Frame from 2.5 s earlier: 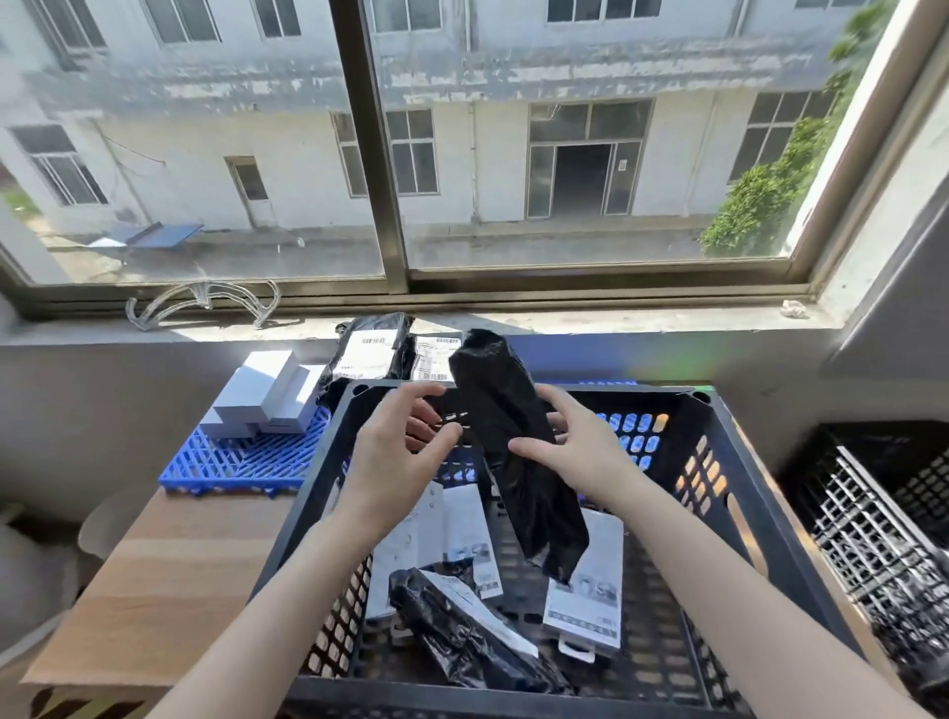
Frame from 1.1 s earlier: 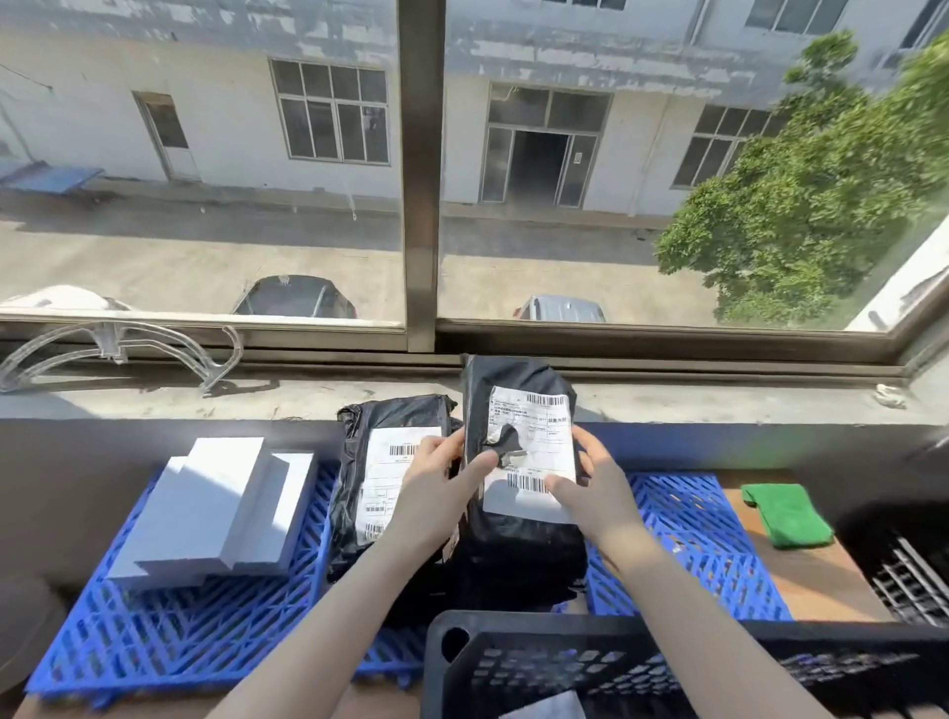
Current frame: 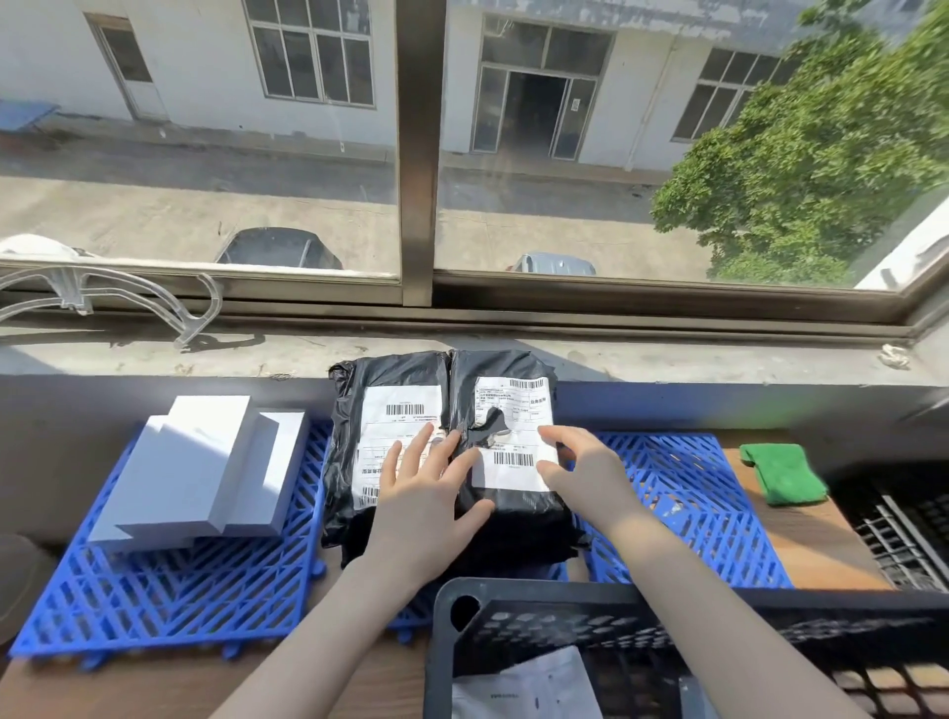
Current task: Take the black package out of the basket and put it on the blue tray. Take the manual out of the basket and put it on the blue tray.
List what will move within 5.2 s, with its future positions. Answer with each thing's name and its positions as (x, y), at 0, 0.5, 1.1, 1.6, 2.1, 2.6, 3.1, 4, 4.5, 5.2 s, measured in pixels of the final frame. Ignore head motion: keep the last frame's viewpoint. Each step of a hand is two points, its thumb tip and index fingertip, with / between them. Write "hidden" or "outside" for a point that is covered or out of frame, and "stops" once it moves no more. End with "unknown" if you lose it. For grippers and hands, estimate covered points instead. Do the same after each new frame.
black package with torn label: (509, 440) (535, 420) stops
black package with white label: outside outside outside outside outside outside (552, 430) (462, 431) (480, 404) (480, 404)
left hand: (491, 497)/(478, 444) (461, 476)/(459, 448) outside outside outside outside (509, 443)/(466, 361) (441, 462)/(427, 424) (457, 470)/(449, 431) outside/(611, 684)
right hand: (545, 463)/(537, 428) (582, 437)/(566, 412) outside outside outside outside/(808, 686) (590, 456)/(588, 364) (486, 467)/(489, 410) (567, 455)/(558, 428) outside/(682, 715)

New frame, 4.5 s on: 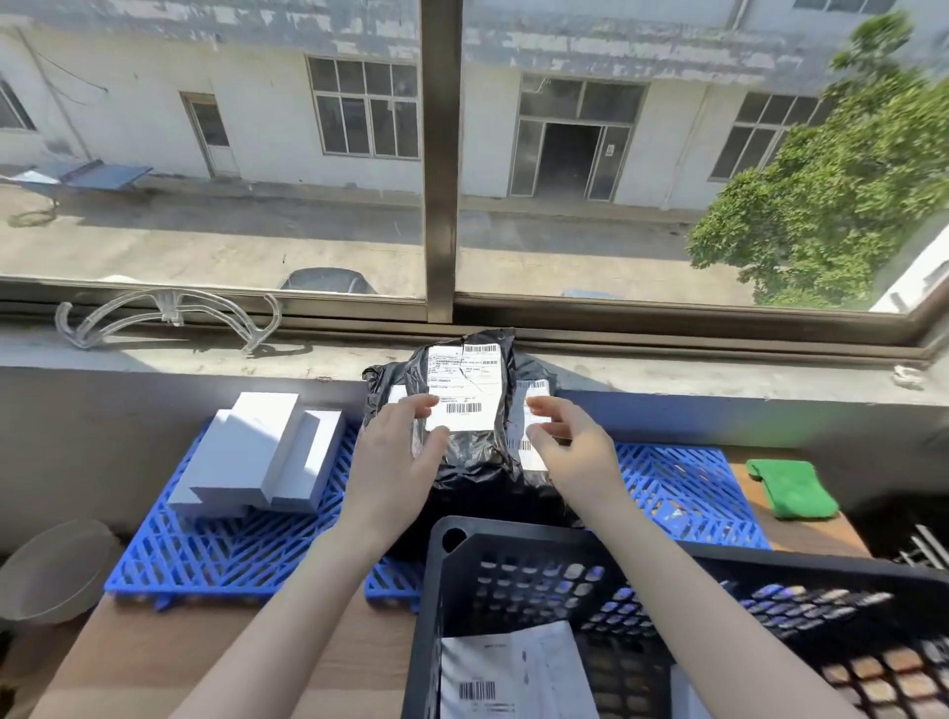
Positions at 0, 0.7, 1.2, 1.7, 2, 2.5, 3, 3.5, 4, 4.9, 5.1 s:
white printed manual box with hang tab: (494, 678) (494, 678) (498, 704) (513, 707) (549, 689) (743, 643) (866, 486) (829, 392) (700, 428) (652, 476) (659, 475)
left hand: (440, 425)/(436, 397) (604, 686)/(557, 600) outside/(523, 633) outside/(522, 643) outside/(578, 632) outside/(820, 621) outside/(902, 445) (840, 414)/(819, 349) (712, 446)/(709, 403) (648, 512)/(649, 452) (654, 501)/(641, 456)
right hand: (533, 420)/(527, 398) (636, 658)/(616, 630) outside/(567, 652) outside/(564, 664) outside/(603, 678) outside/(887, 640) outside (895, 438)/(902, 370) (745, 452)/(729, 412) (682, 505)/(673, 461) (695, 490)/(684, 453)

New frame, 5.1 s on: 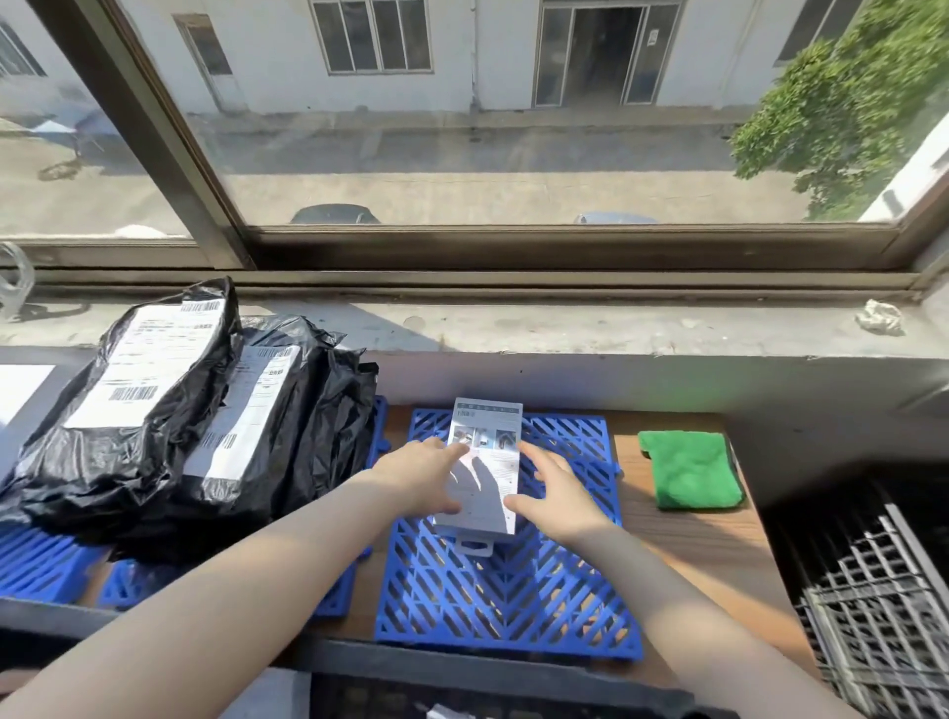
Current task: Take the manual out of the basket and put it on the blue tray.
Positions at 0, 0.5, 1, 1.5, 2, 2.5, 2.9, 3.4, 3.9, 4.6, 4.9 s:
white printed manual box with hang tab: (482, 467) (484, 521) stops
white printed manual box with hang tab: (274, 694) (274, 694) (274, 694) outside outside outside outside (463, 520) (538, 385) (507, 448) (503, 456)
left hand: (457, 505)/(466, 442) (332, 461)/(336, 430) outside outside/(208, 712) outside outside unknown
right hand: (507, 494)/(516, 440) (507, 437)/(493, 409) outside outside/(278, 713) outside outside outside (531, 698)/(573, 480) (568, 441)/(579, 366) (530, 490)/(535, 441) (527, 499)/(533, 443)

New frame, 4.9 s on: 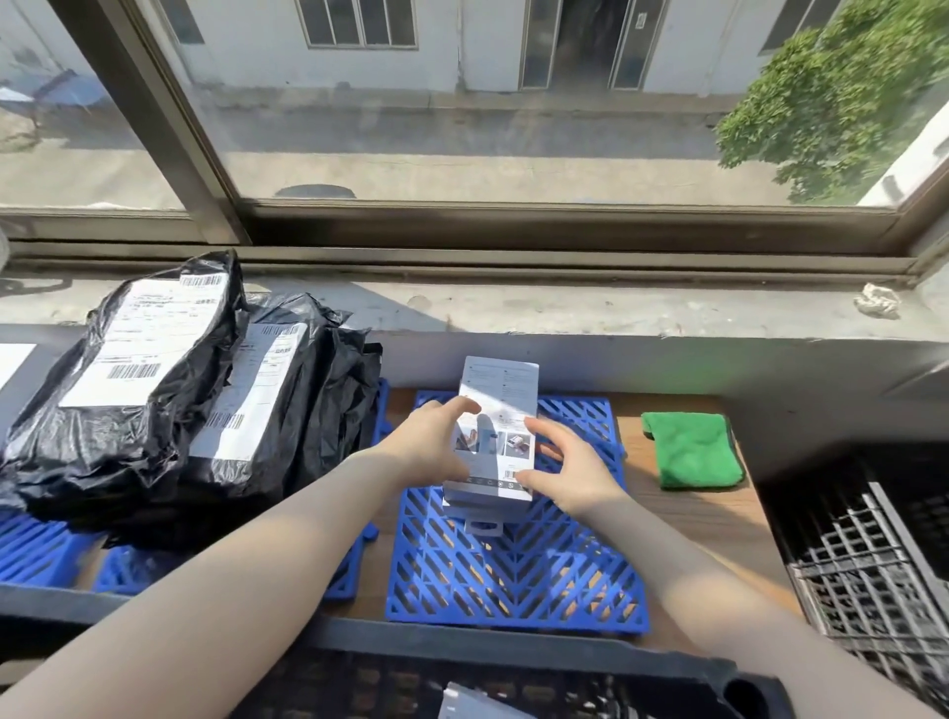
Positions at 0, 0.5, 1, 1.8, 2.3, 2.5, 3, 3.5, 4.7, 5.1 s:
white printed manual box with hang tab: (494, 430) (478, 490) stops
white printed manual box with hang tab: (482, 704) (482, 704) (482, 704) outside outside outside outside outside (493, 396) (488, 403)
left hand: (466, 470)/(480, 404) (420, 361)/(431, 336) outside outside outside outside outside unknown
right hand: (518, 473)/(524, 417) (605, 394)/(591, 359) (512, 689)/(472, 632) outside outside outside outside unknown

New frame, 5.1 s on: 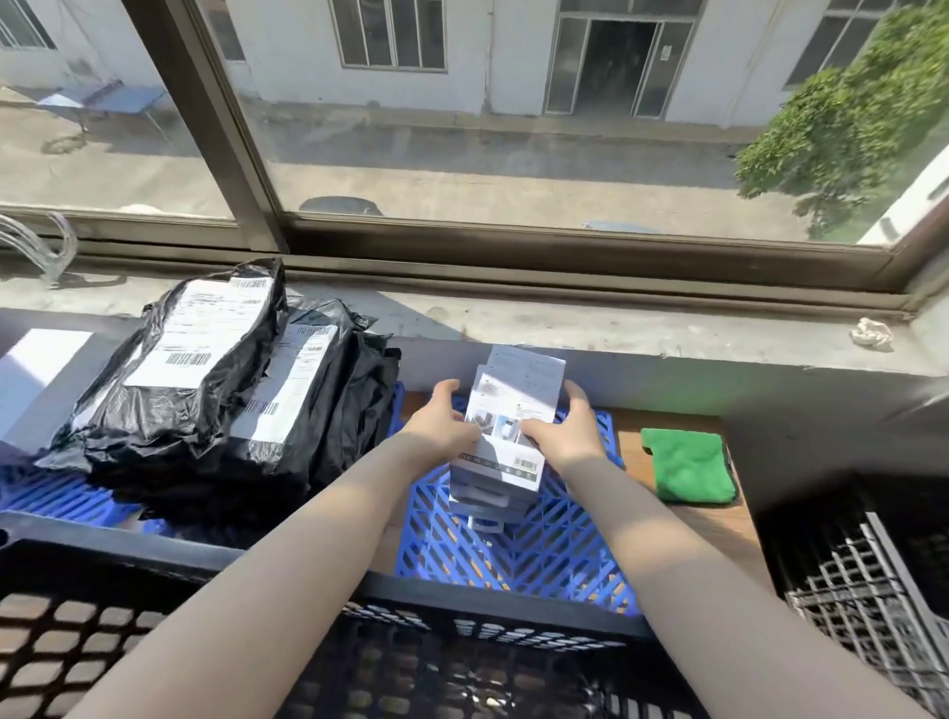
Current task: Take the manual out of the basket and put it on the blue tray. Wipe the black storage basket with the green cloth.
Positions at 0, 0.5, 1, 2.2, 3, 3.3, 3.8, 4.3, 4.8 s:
green cloth: (690, 465) (690, 465) (690, 465) (690, 465) (683, 461) (675, 460) (665, 498) (680, 632) outside
left hand: (473, 432)/(454, 383) (475, 442)/(467, 423) (490, 447)/(459, 464) (493, 435)/(462, 396) (639, 475)/(602, 454) (768, 516)/(739, 458) (718, 500)/(695, 478) (706, 479)/(708, 481) (637, 675)/(600, 622)
right hand: (521, 426)/(556, 383) (517, 418)/(550, 395) (513, 416)/(545, 416) (497, 423)/(534, 407) (669, 456)/(676, 441) (685, 492)/(689, 452) (718, 569)/(686, 513) outside/(741, 701) outside

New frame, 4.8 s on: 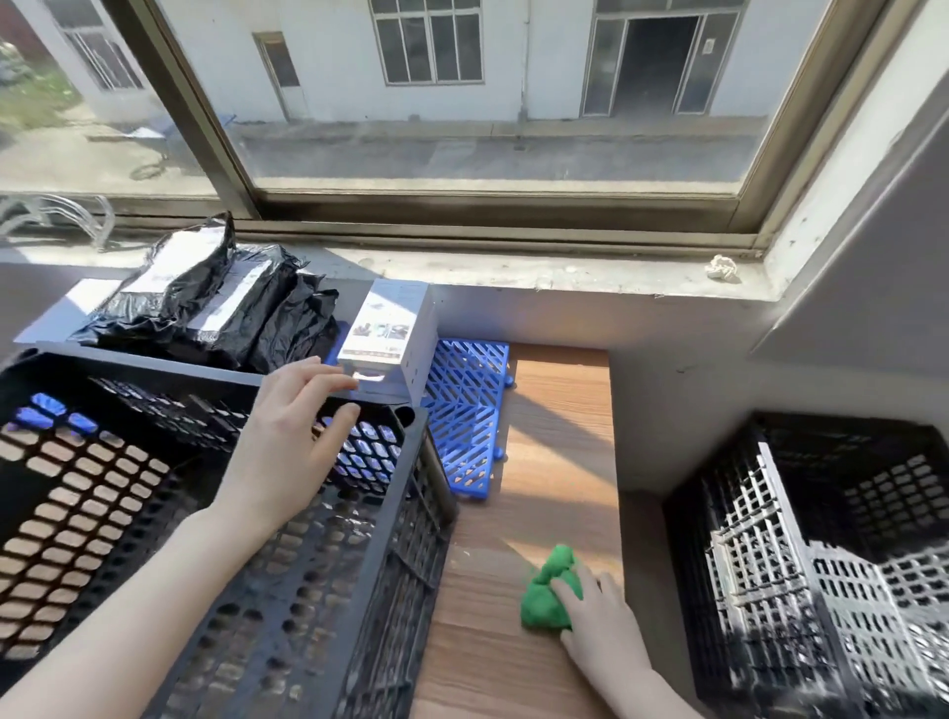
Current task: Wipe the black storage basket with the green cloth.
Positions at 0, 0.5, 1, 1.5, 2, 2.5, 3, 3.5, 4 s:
green cloth: (553, 592) outside hidden outside outside outside outside outside outside
left hand: (350, 410)/(348, 393) (75, 650)/(95, 622) outside outside outside outside outside outside outside
right hand: (574, 700)/(559, 625) outside outside outside outside outside outside outside outside

